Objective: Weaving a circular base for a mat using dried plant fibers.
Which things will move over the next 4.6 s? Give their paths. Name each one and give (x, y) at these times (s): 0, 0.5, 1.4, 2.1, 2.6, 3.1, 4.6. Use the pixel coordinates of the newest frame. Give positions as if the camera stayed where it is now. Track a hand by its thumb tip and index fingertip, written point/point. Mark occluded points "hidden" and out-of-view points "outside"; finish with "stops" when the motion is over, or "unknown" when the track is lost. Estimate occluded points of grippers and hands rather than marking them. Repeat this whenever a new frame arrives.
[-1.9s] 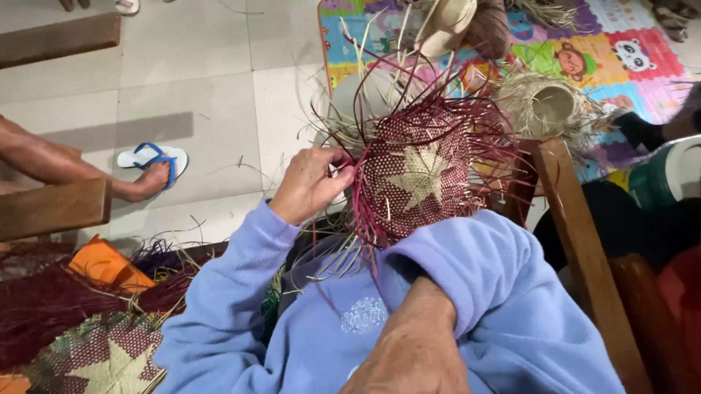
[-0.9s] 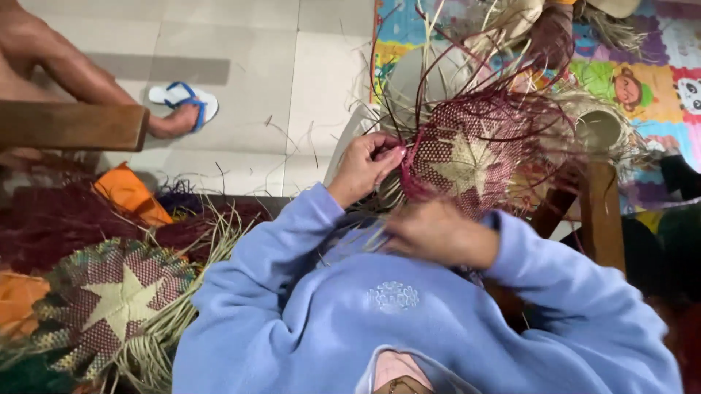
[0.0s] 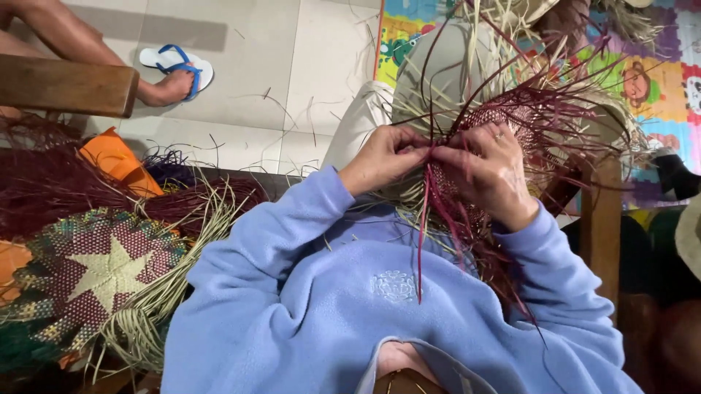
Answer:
maroon woven mat base with cream star and loose fibers: (484, 166) (489, 164) (492, 152) (484, 156) stops
left hand: (431, 152)/(433, 143) (432, 149)/(430, 145) (426, 136)/(433, 135) (430, 142)/(424, 142) (432, 142)/(434, 137) (433, 147)/(431, 143) (432, 140)/(430, 130)
right hand: (441, 162)/(431, 152) (434, 140)/(441, 134) (438, 157)/(441, 150) (440, 131)/(445, 125) (442, 142)/(442, 136) (444, 123)/(443, 121) (451, 137)/(453, 135)

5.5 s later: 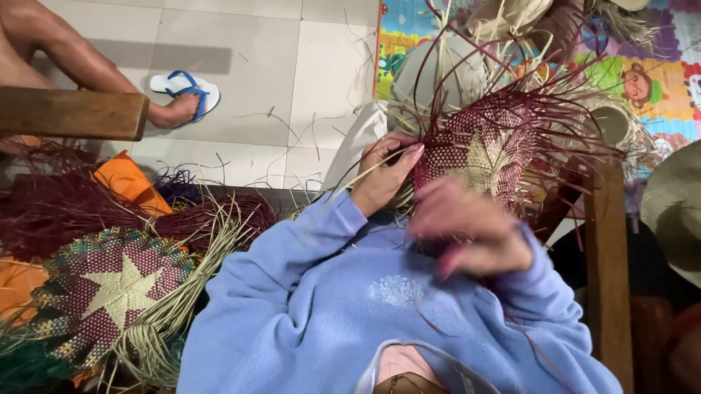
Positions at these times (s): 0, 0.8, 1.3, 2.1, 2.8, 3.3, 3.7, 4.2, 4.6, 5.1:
left hand: (420, 147)/(419, 144) (393, 142)/(396, 137) (413, 173)/(413, 158) (428, 150)/(425, 147) (422, 148)/(425, 144) (426, 140)/(427, 142) (426, 143)/(430, 140) (428, 150)/(425, 148) (425, 147)/(424, 142) (429, 144)/(429, 140)
right hand: (437, 277)/(413, 239) (444, 160)/(451, 148) (435, 153)/(438, 144) (432, 146)/(429, 135) (435, 141)/(434, 139) (434, 142)/(432, 140) (439, 145)/(435, 141) (433, 136)/(434, 133) (435, 138)/(435, 133) (441, 125)/(440, 124)

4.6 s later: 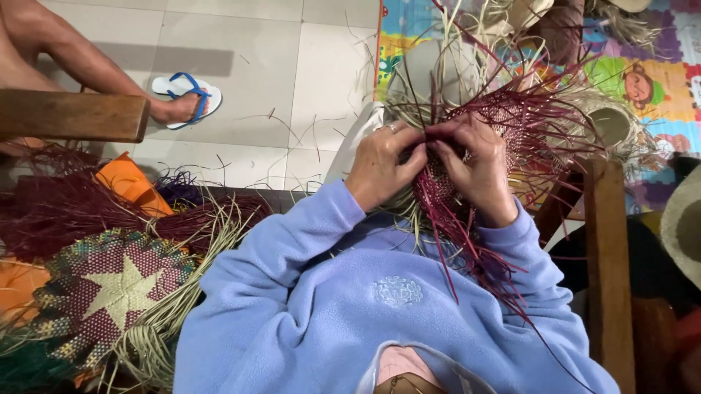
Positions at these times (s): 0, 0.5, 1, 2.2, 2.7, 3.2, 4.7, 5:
right hand: (432, 140)/(432, 135) (438, 127)/(437, 126) (431, 148)/(433, 142) (438, 146)/(438, 140) (441, 149)/(439, 141) (431, 143)/(435, 135) (427, 137)/(428, 129) (435, 126)/(434, 119)

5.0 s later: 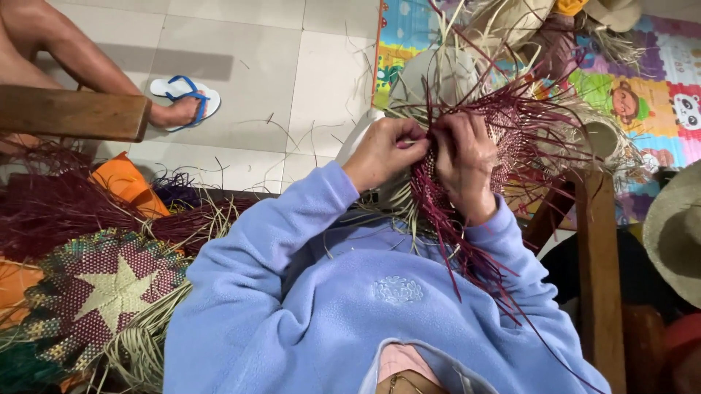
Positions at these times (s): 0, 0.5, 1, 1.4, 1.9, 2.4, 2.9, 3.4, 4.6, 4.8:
left hand: (428, 145)/(426, 143) (427, 143)/(429, 140) (429, 146)/(433, 136) (427, 137)/(426, 135) (421, 142)/(419, 144) (420, 147)/(421, 150) (428, 149)/(421, 147) (426, 146)/(428, 139) (427, 142)/(430, 131) (429, 131)/(429, 127)
right hand: (438, 131)/(437, 124) (442, 161)/(432, 153) (432, 147)/(432, 135) (428, 155)/(421, 148) (434, 147)/(431, 139) (430, 141)/(432, 134) (433, 135)/(432, 128) (432, 139)/(434, 130) (434, 145)/(438, 142) (418, 162)/(417, 155)

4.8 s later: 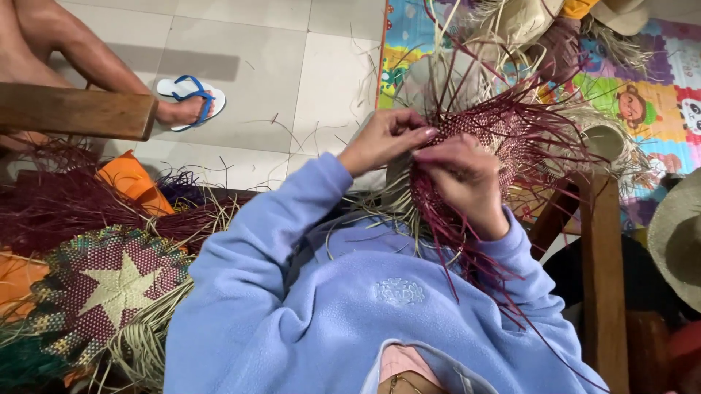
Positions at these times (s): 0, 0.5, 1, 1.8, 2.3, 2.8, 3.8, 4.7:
left hand: (432, 134)/(433, 129) (412, 142)/(411, 141) (426, 144)/(421, 145) (429, 143)/(428, 135) (429, 146)/(431, 138) (426, 139)/(429, 133) (435, 144)/(430, 132) (429, 123)/(422, 128)
right hand: (421, 163)/(420, 157) (434, 153)/(439, 139) (437, 139)/(439, 132) (439, 138)/(439, 131) (435, 144)/(435, 129) (438, 152)/(439, 147) (441, 146)/(438, 132) (434, 148)/(447, 123)

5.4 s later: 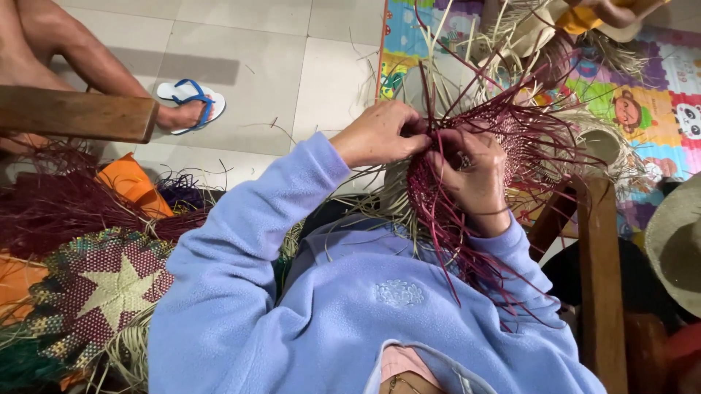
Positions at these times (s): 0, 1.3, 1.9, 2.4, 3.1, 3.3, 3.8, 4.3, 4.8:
left hand: (427, 144)/(421, 149) (425, 141)/(428, 143) (430, 140)/(429, 142) (429, 137)/(423, 137) (435, 138)/(428, 136) (434, 136)/(430, 133) (433, 138)/(431, 130) (430, 134)/(435, 132) (438, 142)/(441, 130)
right hand: (430, 149)/(436, 135) (432, 150)/(427, 142) (442, 139)/(439, 132) (435, 133)/(436, 127) (442, 121)/(440, 118) (442, 131)/(445, 122) (438, 133)/(439, 129) (432, 161)/(431, 153) (441, 142)/(437, 128)

